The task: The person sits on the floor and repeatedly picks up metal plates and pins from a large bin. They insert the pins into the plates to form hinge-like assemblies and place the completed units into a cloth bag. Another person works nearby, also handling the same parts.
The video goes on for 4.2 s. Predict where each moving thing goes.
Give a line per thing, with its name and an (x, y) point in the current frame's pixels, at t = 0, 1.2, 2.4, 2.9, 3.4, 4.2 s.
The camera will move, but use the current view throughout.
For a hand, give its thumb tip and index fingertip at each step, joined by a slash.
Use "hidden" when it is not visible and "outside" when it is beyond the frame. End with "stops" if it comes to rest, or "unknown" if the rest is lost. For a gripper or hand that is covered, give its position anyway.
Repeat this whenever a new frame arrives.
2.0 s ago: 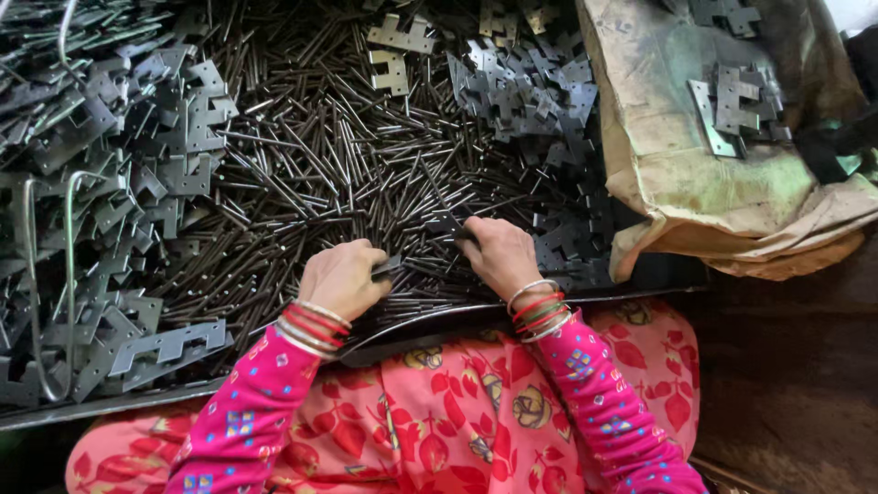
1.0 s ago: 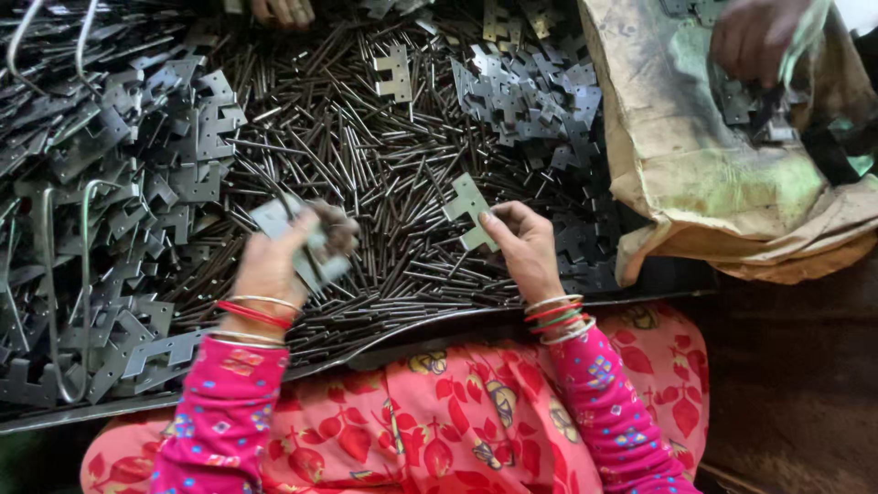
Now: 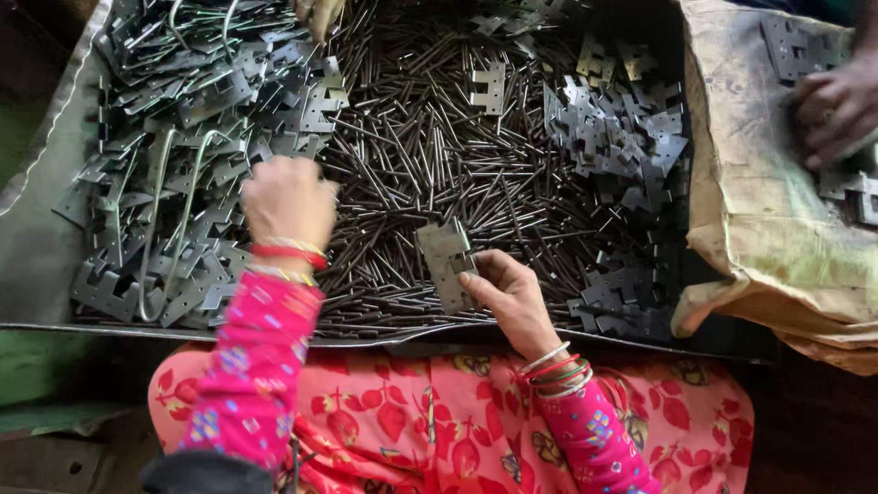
notched metal hinge plate: (440, 266) (857, 201) outside stops
tabbed metal hinge plate: (461, 258) outside outside stops
notched metal hinge plate: hidden (324, 206) (422, 200) (385, 173) (436, 265) (479, 264)
tabbed metal hinge plate: hidden (626, 293) (600, 291) (615, 252) (466, 266) (504, 259)
steel hinge pin: hidden hidden hidden (414, 221) (459, 255) (502, 249)
left hand: (335, 194)/(313, 193) (304, 193)/(301, 184) (413, 207)/(410, 203) (414, 191)/(419, 190) (425, 211)/(471, 229) (311, 158)/(296, 156)
right hand: (467, 279)/(463, 270) outside (601, 305)/(622, 288) (624, 245)/(623, 240) (470, 270)/(483, 242) (496, 282)/(500, 264)

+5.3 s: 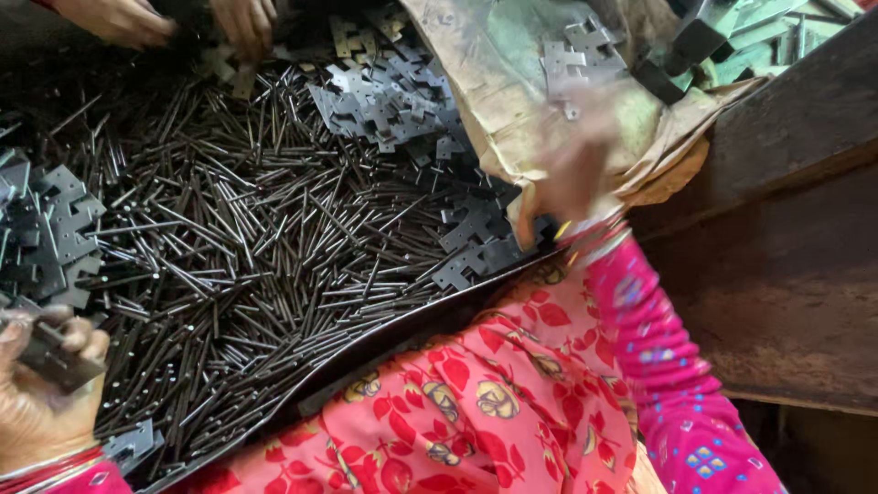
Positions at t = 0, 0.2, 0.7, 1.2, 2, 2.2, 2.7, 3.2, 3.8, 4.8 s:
notched metal hinge plate: (55, 357) (62, 356) (243, 272) (136, 305) (282, 317) (306, 303) (315, 272) (538, 51) (537, 64) hidden
tabbed metal hinge plate: hidden hidden (455, 234) (437, 236) (298, 303) (322, 288) (334, 263) (559, 41) (555, 64) hidden
steel hinge pin: hidden hidden hidden (198, 308) (285, 288) (304, 284) (315, 256) hidden hidden hidden
notched metal hinge plate: hidden hidden hidden hidden hidden hidden (56, 332) outside (181, 309) (266, 329)
left hand: (13, 338)/(27, 336) (2, 348)/(16, 350) (238, 290)/(225, 283) (150, 286)/(164, 278) (236, 292)/(275, 280) (193, 305)/(182, 306) outside/(1, 326) outside (201, 312)/(217, 317) (263, 348)/(253, 343)
right hand: (543, 116)/(551, 109) (437, 238)/(440, 232) (457, 252)/(456, 241) (429, 205)/(429, 205) (291, 335)/(280, 317) (314, 317)/(307, 307) (340, 291)/(339, 265) (549, 42)/(564, 29) (433, 175)/(432, 164) (377, 268)/(383, 259)

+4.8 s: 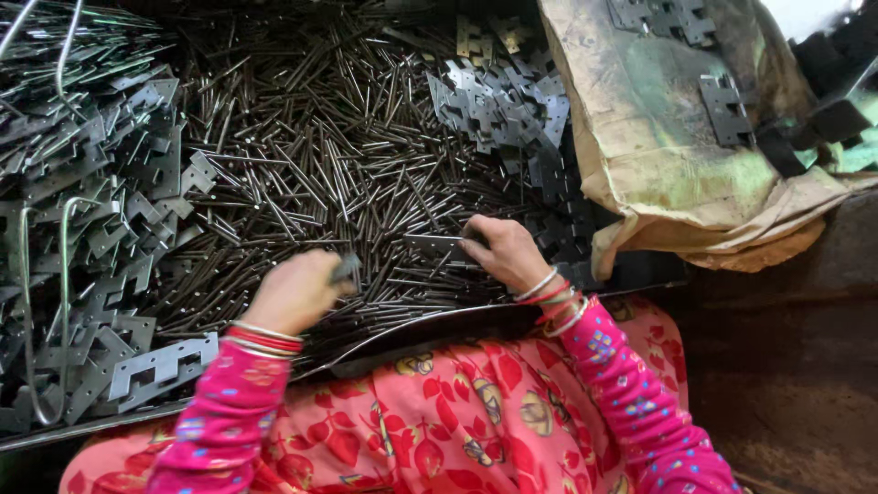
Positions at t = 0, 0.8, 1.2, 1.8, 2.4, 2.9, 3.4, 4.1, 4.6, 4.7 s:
notched metal hinge plate: (343, 268) (304, 253) (357, 254) (359, 252) (659, 56) (684, 78) stops
tabbed metal hinge plate: (439, 247) (321, 251) (371, 246) (380, 242) (690, 55) hidden hidden hidden hidden hidden
notched metal hinge plate: hidden hidden hidden hidden (169, 164) (204, 195) (297, 202) (337, 221) (292, 230) (310, 235)
steel hinge pin: hidden hidden hidden hidden hidden hidden hidden hidden (302, 236) (318, 229)
left hand: (343, 283)/(334, 275) (269, 217)/(318, 218) (336, 213)/(353, 218) (211, 172)/(200, 177) (179, 152)/(194, 153) (225, 169)/(260, 171) (304, 216)/(287, 209) (324, 224)/(320, 219) (301, 201)/(326, 198) (322, 210)/(347, 205)
right hand: (464, 243)/(471, 236) (323, 299)/(324, 277) (375, 262)/(367, 250) (381, 268)/(378, 254) (661, 89)/(671, 75) (562, 137)/(569, 148) (529, 227)/(529, 212) (471, 254)/(481, 235) (452, 265)/(458, 241) (442, 263)/(447, 247)

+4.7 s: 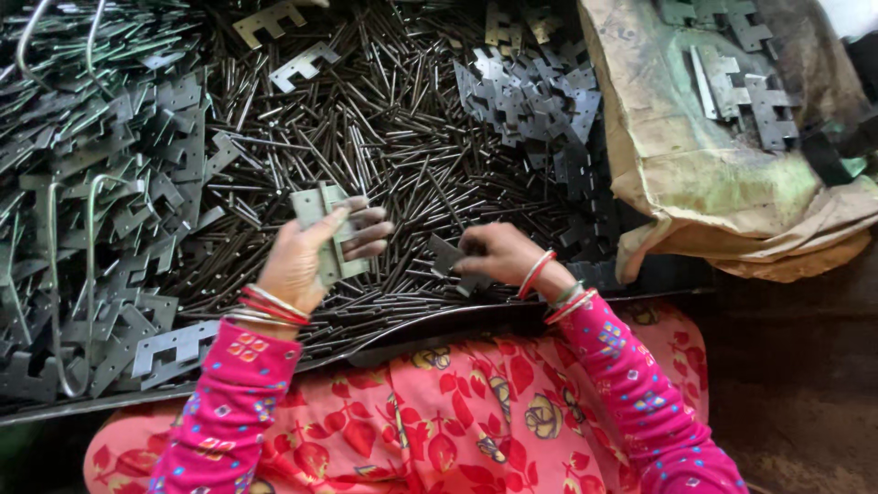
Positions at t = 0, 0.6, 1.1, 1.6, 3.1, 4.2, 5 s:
notched metal hinge plate: (324, 232) (349, 253) (399, 267) (404, 264) hidden hidden hidden
tabbed metal hinge plate: (457, 262) (373, 249) (418, 256) (425, 258) hidden hidden hidden
steel hinge pin: (332, 226) (364, 244) (412, 241) hidden hidden hidden hidden
U-shaped bent metal rod: (73, 285) (73, 285) (73, 285) hidden (24, 250) (148, 225) (269, 165)
left hand: (337, 207)/(361, 202) (333, 213)/(373, 216) (258, 219)/(235, 214) (227, 228)/(211, 210) (58, 273)/(34, 290) (163, 210)/(228, 204) (181, 202)/(175, 206)
right hand: (456, 263)/(462, 247) (403, 255)/(403, 241) (415, 272)/(411, 257) (420, 277)/(419, 260) (371, 285)/(370, 273) (296, 283)/(288, 261) (346, 182)/(332, 140)

